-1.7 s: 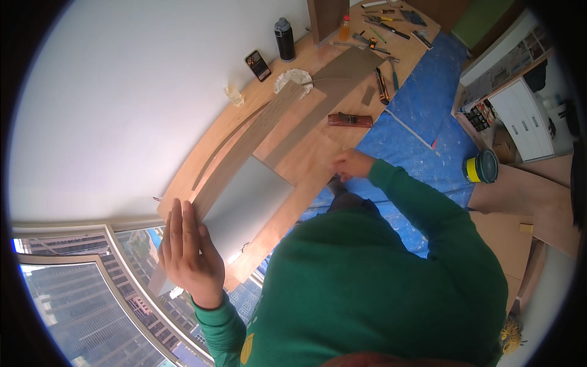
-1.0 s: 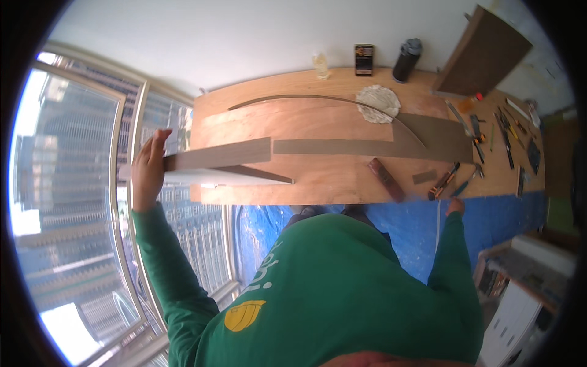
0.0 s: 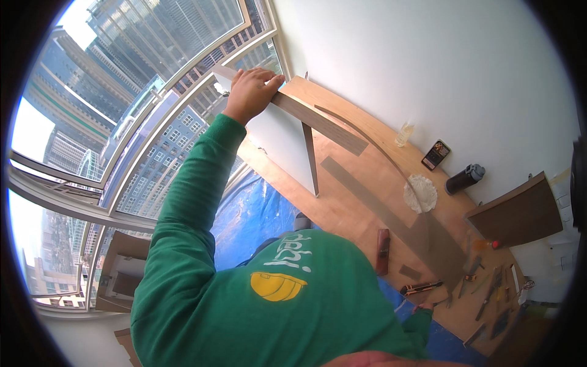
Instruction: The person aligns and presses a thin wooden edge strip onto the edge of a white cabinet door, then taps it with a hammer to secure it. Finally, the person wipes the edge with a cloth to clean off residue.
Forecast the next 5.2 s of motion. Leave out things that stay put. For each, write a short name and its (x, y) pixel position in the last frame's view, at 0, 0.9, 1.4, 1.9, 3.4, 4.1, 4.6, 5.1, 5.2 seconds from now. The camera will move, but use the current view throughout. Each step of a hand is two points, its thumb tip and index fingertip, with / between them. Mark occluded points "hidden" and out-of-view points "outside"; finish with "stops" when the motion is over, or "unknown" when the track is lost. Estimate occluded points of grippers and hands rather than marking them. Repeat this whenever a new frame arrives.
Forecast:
white cabinet door with wooden edge strip: (277, 130) (278, 137) (260, 120) (254, 112) (227, 108) (217, 105) (239, 115) stops
claw hammer with teal handle: (437, 303) (445, 272) (332, 133) (207, 75) (177, 76) (169, 75) (171, 74) (174, 69) (178, 66)
left hand: (274, 83)/(270, 84) (283, 84)/(285, 81) (268, 102)/(282, 84) (252, 98)/(270, 93) (226, 94)/(235, 81) (224, 90)/(229, 71) (235, 98)/(237, 95) stops
right hand: (429, 295)/(427, 302) (457, 260)/(452, 264) (412, 199)/(411, 198) (291, 160)/(321, 145) (240, 135)/(263, 120) (223, 115)/(239, 97) (213, 97)/(225, 82) (209, 87)/(221, 76) (210, 84)/(224, 75)

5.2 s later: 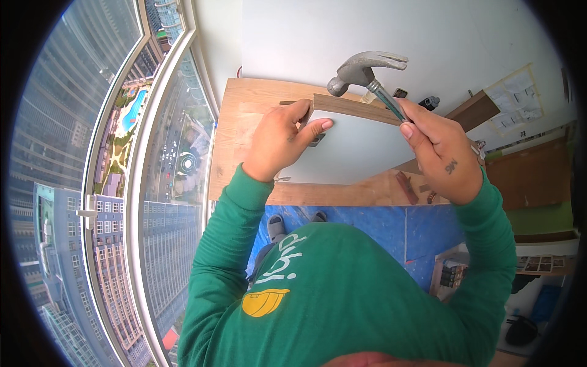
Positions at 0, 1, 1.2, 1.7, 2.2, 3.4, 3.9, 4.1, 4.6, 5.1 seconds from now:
white cabinet door with wooden edge strip: (358, 147) (342, 146) (340, 148) (344, 146) (353, 138) (374, 144) (371, 142) (373, 142) (368, 142) (382, 147)
claw hammer with teal handle: (392, 105) (391, 101) (403, 106) (409, 128) (451, 145) (431, 151) (418, 148) (380, 141) (323, 132) (331, 133)
left hand: (327, 125)/(309, 123) (336, 121)/(307, 121) (337, 120)/(307, 122) (336, 124)/(306, 124) (325, 109)/(308, 104) (327, 150)/(347, 133) (322, 154)/(338, 143) (324, 155)/(338, 145) (320, 156)/(324, 152) (320, 156)/(321, 155)
right hand: (407, 128)/(393, 105) (400, 123)/(391, 106) (411, 120)/(395, 117) (409, 153)/(401, 158) (447, 165)/(437, 167) (428, 170)/(416, 181) (414, 165)/(403, 181) (374, 162)/(377, 184) (318, 155)/(327, 178) (328, 158)/(336, 178)

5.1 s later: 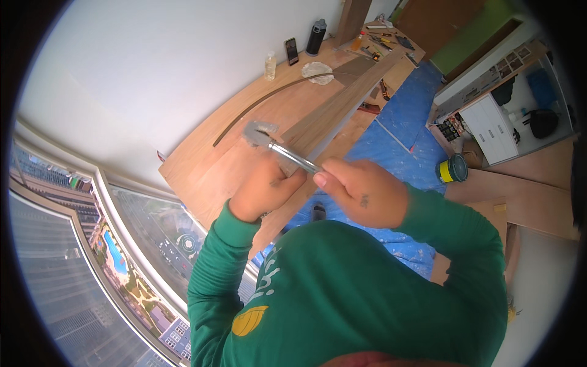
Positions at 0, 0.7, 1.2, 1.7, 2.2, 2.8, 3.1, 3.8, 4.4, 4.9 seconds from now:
white cabinet door with wooden edge strip: (335, 121) (327, 134) (327, 127) (327, 128) (325, 124) (335, 127) (335, 126) (328, 124) (330, 124) (331, 128)
claw hammer with teal handle: (298, 160) (377, 81) (391, 77) (385, 65) (379, 66) (358, 87) (330, 116) (305, 138) (287, 162) (320, 114)
left hand: (299, 174)/(299, 172) (297, 181)/(302, 155) (294, 177)/(296, 159) (294, 175)/(295, 159) (298, 175)/(300, 155) (306, 180)/(308, 158) (308, 177)/(311, 151) (307, 170)/(307, 155) (309, 172)/(304, 169) (309, 180)/(311, 132)
right hand: (317, 182)/(335, 187) (385, 93)/(389, 106) (395, 81)/(399, 96) (395, 79)/(399, 91) (390, 77)/(396, 91) (372, 102)/(387, 114) (348, 136)/(364, 143) (334, 172)/(325, 161) (346, 187)/(296, 161) (369, 142)/(329, 110)

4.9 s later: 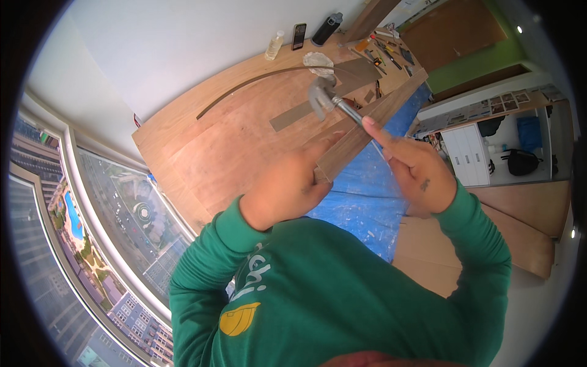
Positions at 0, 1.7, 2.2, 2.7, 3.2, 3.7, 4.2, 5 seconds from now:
white cabinet door with wooden edge strip: (360, 133) (357, 131) (356, 119) (341, 124) (339, 133) (340, 132) (349, 122) (340, 127)
claw hammer with teal handle: (354, 116) (386, 97) (391, 112) (416, 76) (372, 90) (371, 96) (348, 123) (389, 145)
left hand: (323, 182)/(337, 132) (311, 181)/(328, 135) (316, 171)/(323, 148) (299, 161)/(300, 147) (302, 165)/(303, 152) (307, 169)/(308, 153) (313, 159)/(314, 143) (318, 155)/(313, 147)
right hand: (394, 157)/(369, 116) (404, 128)/(389, 96) (406, 120)/(400, 108) (421, 93)/(415, 101) (387, 108)/(387, 117) (384, 118)/(385, 126) (362, 146)/(368, 156) (402, 184)/(388, 172)

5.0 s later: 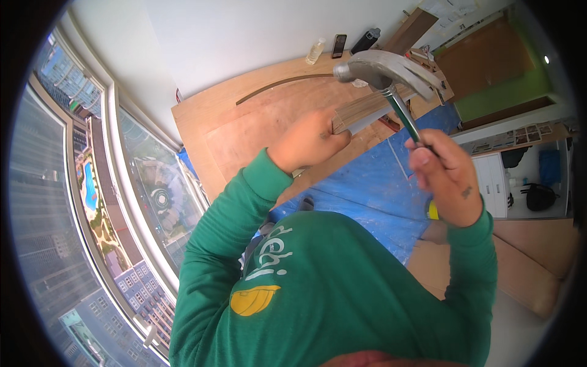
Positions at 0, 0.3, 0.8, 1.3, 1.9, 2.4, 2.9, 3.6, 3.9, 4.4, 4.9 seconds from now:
white cabinet door with wooden edge strip: (367, 115) (370, 112) (371, 110) (371, 111) (373, 112) (363, 119) (367, 119) (368, 119) (383, 120) (370, 106) (354, 108)
claw hammer with teal handle: (405, 119) (425, 121) (405, 127) (416, 128) (429, 124) (425, 129) (436, 111) (457, 109) (397, 180) (375, 201) (375, 183)
left hand: (346, 136)/(342, 130) (351, 134)/(337, 136) (351, 135)/(346, 128) (350, 133)/(346, 127) (344, 134)/(342, 130) (339, 135)/(325, 141) (340, 134)/(323, 142) (336, 137)/(330, 135) (338, 132)/(340, 95) (324, 110)/(325, 104) (352, 96)/(329, 94)
right hand: (415, 152)/(404, 146) (439, 157)/(426, 130) (424, 155)/(412, 123) (432, 157)/(420, 123) (436, 157)/(426, 129) (437, 153)/(427, 131) (444, 135)/(439, 121) (452, 127)/(445, 122) (392, 177)/(390, 184) (370, 205)/(373, 210) (375, 188)/(378, 192)

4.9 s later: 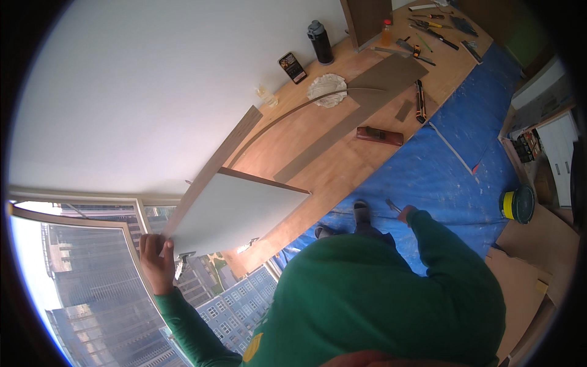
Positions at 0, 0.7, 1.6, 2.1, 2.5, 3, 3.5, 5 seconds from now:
white cabinet door with wooden edge strip: (229, 206) (218, 222) (220, 233) (219, 233) (222, 232) (246, 213) (250, 214) (248, 227)
claw hammer with teal handle: (399, 210) (343, 163) (253, 135) (243, 144) (255, 144) (419, 120) (435, 215) (439, 84)
left hand: (171, 237)/(162, 241) (208, 190)/(189, 175) (218, 202)/(197, 191) (219, 202)/(196, 189) (221, 203)/(198, 189) (212, 213)/(191, 193) (211, 218)/(192, 198) (177, 223)/(181, 225)
right hand: (397, 218)/(404, 221) (354, 172)/(338, 161) (277, 143)/(249, 129) (259, 138)/(236, 123) (275, 146)/(251, 129) (414, 116)/(414, 123) (430, 217)/(430, 220) (435, 90)/(439, 91)

